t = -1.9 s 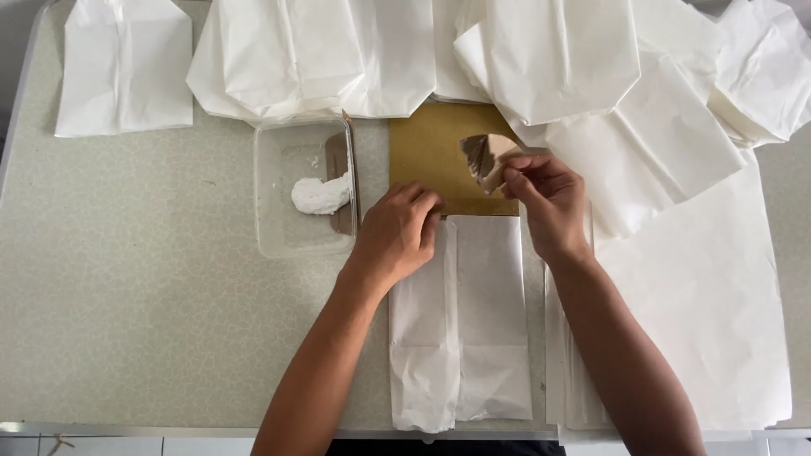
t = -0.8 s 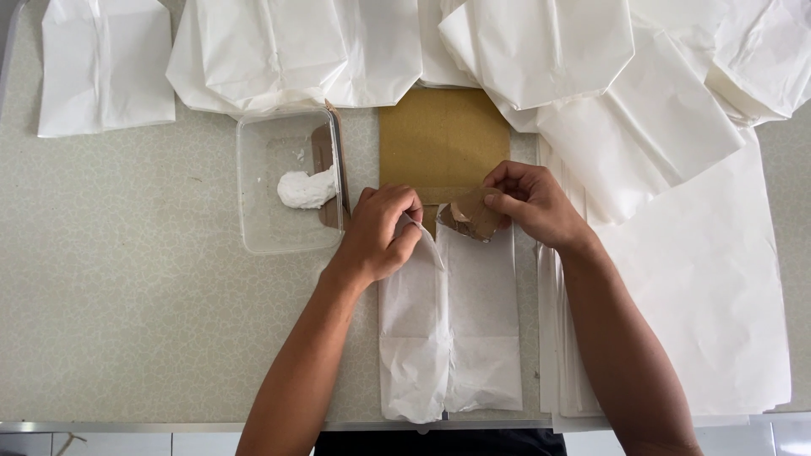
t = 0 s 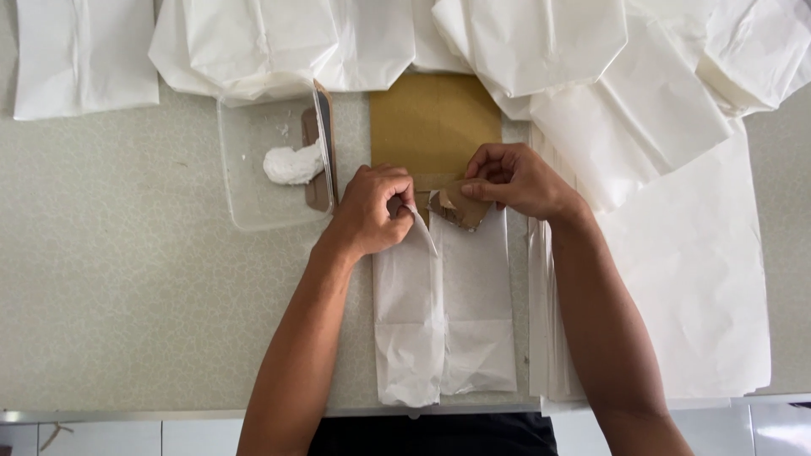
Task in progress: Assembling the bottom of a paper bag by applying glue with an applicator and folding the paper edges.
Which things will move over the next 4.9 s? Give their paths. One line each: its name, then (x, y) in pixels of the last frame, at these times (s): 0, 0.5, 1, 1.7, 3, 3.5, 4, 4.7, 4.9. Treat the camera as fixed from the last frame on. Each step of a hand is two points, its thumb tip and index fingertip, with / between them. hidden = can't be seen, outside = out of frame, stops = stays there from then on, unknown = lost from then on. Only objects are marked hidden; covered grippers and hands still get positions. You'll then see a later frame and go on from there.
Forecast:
brown cardboard glue applicator: (459, 204) (460, 206) (465, 208) (459, 217) (459, 224) (460, 205) (462, 211) (461, 219) (459, 228)
right hand: (464, 195)/(468, 179) (463, 196)/(469, 182) (470, 193)/(475, 182) (464, 209)/(472, 195) (464, 215)/(465, 204) (461, 192)/(468, 183) (463, 199)/(471, 187) (466, 210)/(468, 198) (459, 220)/(462, 207)

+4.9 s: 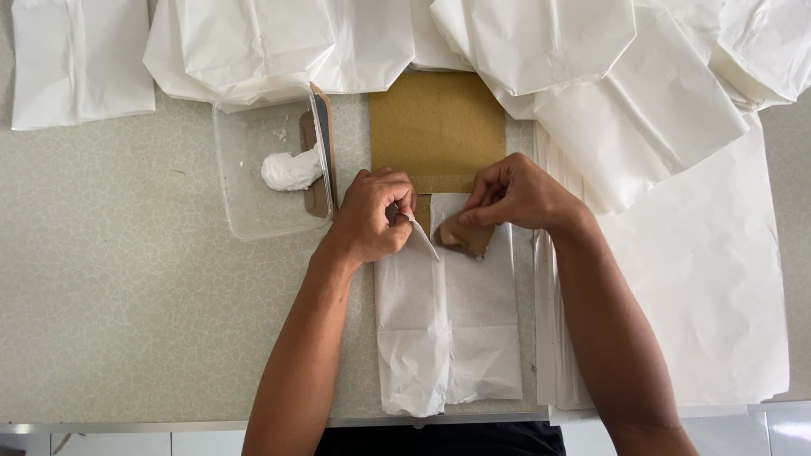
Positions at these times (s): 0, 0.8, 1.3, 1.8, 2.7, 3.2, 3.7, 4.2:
brown cardboard glue applicator: (464, 233) (466, 203) (470, 193) (466, 247) (302, 111) (311, 112) stops
left hand: (404, 220)/(401, 222) (403, 216)/(404, 217) (404, 215)/(404, 217) (402, 215)/(403, 219) (416, 209)/(414, 208) (418, 209)/(418, 206) (422, 208)/(422, 205) (423, 207)/(425, 204)
right hand: (463, 224)/(466, 212) (469, 190)/(477, 181) (480, 191)/(485, 160) (469, 241)/(472, 226) (321, 111)/(312, 97) (447, 164)/(455, 150) (459, 203)/(459, 185) (459, 206)/(459, 182)

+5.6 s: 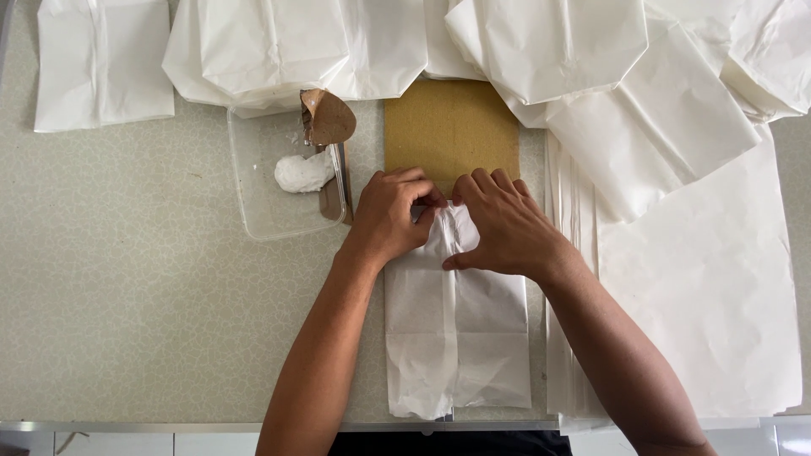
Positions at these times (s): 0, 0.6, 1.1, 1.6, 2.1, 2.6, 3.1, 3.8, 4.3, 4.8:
left hand: (433, 211)/(441, 206) (432, 212)/(437, 203) (433, 213)/(437, 199) (433, 213)/(439, 199) (433, 212)/(439, 199) (433, 212)/(438, 198) (433, 212)/(438, 198) (439, 207)/(442, 193) (458, 196)/(458, 194) (441, 181)/(443, 199)
right hand: (445, 272)/(458, 205) (455, 207)/(471, 189) (452, 227)/(466, 189) (449, 241)/(462, 190) (454, 225)/(464, 192) (469, 182)/(474, 197) (464, 182)/(468, 194) (479, 194)/(488, 155) (465, 200)/(476, 158) (466, 193)/(470, 160)

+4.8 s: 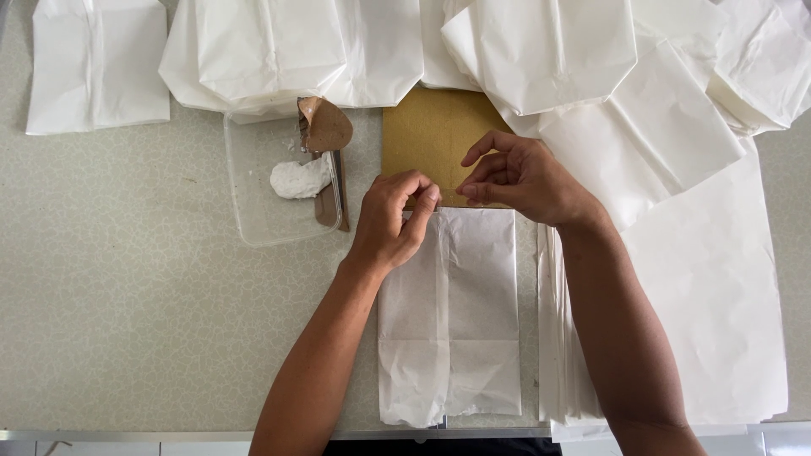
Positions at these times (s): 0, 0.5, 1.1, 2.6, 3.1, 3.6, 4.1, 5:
brown cardboard glue applicator: (324, 125) (324, 125) (324, 125) (324, 125) (284, 147) (319, 132) (469, 148) (498, 168)
left hand: (437, 188)/(438, 206) (438, 195)/(426, 159) (438, 201)/(426, 162) (420, 202)/(420, 166) (416, 204)/(421, 171) (425, 199)/(421, 165) (439, 304)/(434, 304) (434, 258)/(369, 214)
right hand: (461, 201)/(466, 168) (485, 179)/(505, 139) (444, 291)/(428, 224) (349, 145)/(364, 103) (311, 146)/(306, 125) (344, 136)/(341, 99) (493, 149)/(491, 139) (493, 165)/(494, 160)

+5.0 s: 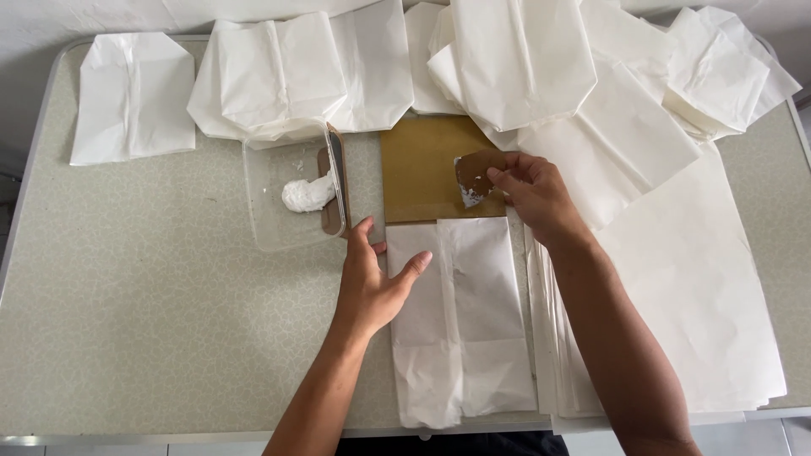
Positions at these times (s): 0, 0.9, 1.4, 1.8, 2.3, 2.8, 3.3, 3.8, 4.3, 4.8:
brown cardboard glue applicator: (480, 175) (541, 145) (644, 173) (656, 154) (555, 181) (521, 175) (476, 129) (481, 131) (493, 115) (473, 116)
white paper bag wrapped around a tan board: (451, 269) (424, 172) (485, 171) (490, 208) (449, 271) (445, 315) (451, 314) (443, 312) stops
left hand: (428, 255)/(369, 221) (355, 266)/(354, 259) (461, 283)/(453, 268) unknown
right hand: (476, 171)/(476, 168) (561, 184)/(560, 170) (528, 214)/(623, 187) (552, 231)/(642, 177) (513, 263)/(561, 200) (545, 175)/(554, 170) (505, 132)/(502, 121) (500, 134)/(494, 122) (510, 125)/(508, 121) (476, 140)/(497, 122)

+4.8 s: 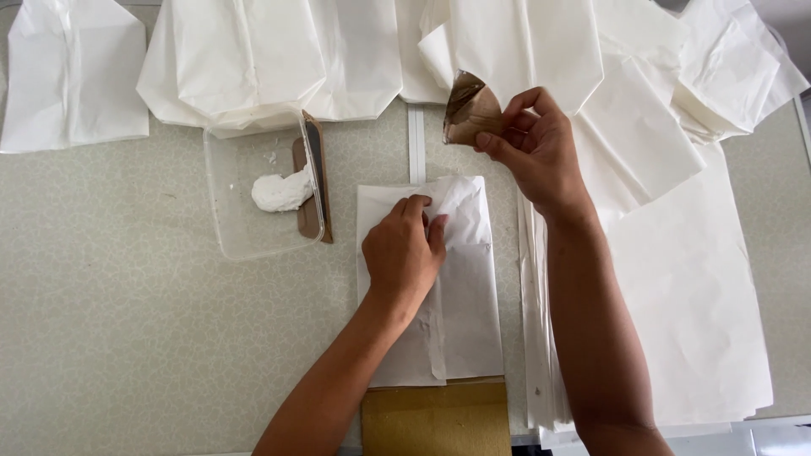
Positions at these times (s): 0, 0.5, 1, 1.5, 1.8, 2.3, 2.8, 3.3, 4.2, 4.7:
brown cardboard glue applicator: (471, 111) (462, 140) (441, 169) (437, 159) (430, 175) (428, 163) (426, 195) (431, 176) (433, 187) (425, 161)
left hand: (442, 218)/(425, 203) (441, 234)/(456, 224) (449, 244)/(456, 230) (457, 244)/(456, 231) (458, 244)/(456, 230) (458, 244)/(456, 231) (458, 242)/(457, 231) (465, 239)/(460, 228) (459, 244)/(460, 236) (458, 240)/(457, 239)
right hand: (474, 140)/(498, 119) (475, 133)/(468, 110) (443, 166)/(441, 147) (440, 159)/(444, 139) (432, 171)/(429, 155) (432, 161)/(428, 144) (430, 181)/(416, 169) (433, 171)/(423, 152) (429, 175)/(419, 154) (430, 163)/(434, 143)

